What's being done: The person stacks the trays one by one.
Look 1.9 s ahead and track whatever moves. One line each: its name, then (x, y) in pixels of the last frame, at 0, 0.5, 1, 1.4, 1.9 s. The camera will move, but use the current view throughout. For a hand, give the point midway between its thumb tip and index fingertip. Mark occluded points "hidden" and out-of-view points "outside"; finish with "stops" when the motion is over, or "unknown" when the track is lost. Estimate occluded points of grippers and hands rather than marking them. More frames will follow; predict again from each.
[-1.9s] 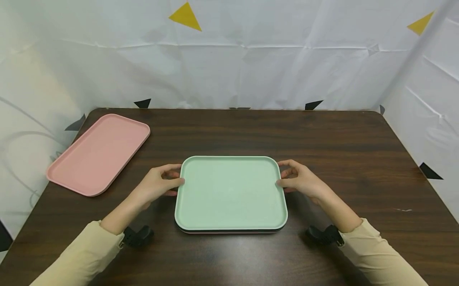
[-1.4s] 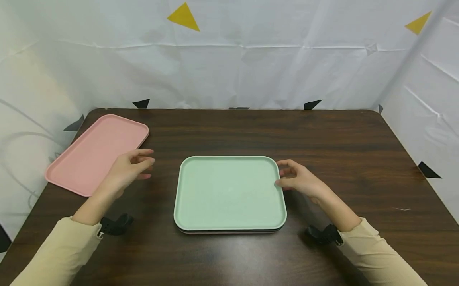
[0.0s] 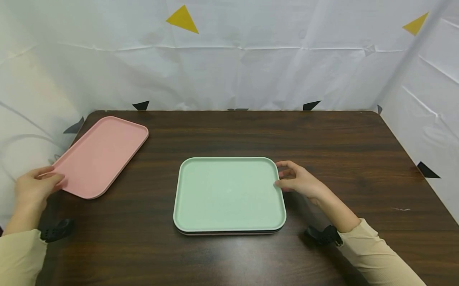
left hand: (74, 167) (67, 173) (65, 180) (77, 175) (75, 166)

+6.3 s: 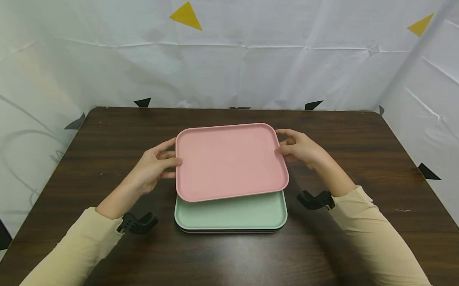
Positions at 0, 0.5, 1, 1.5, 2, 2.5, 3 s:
pink tray: (230, 161) (232, 170) (232, 177) (231, 182) (232, 185) (231, 187) (231, 189)
left hand: (184, 149) (187, 155) (189, 160) (189, 164) (189, 165) (188, 166) (187, 169)
right hand: (275, 141) (278, 150) (278, 157) (279, 161) (278, 165) stops

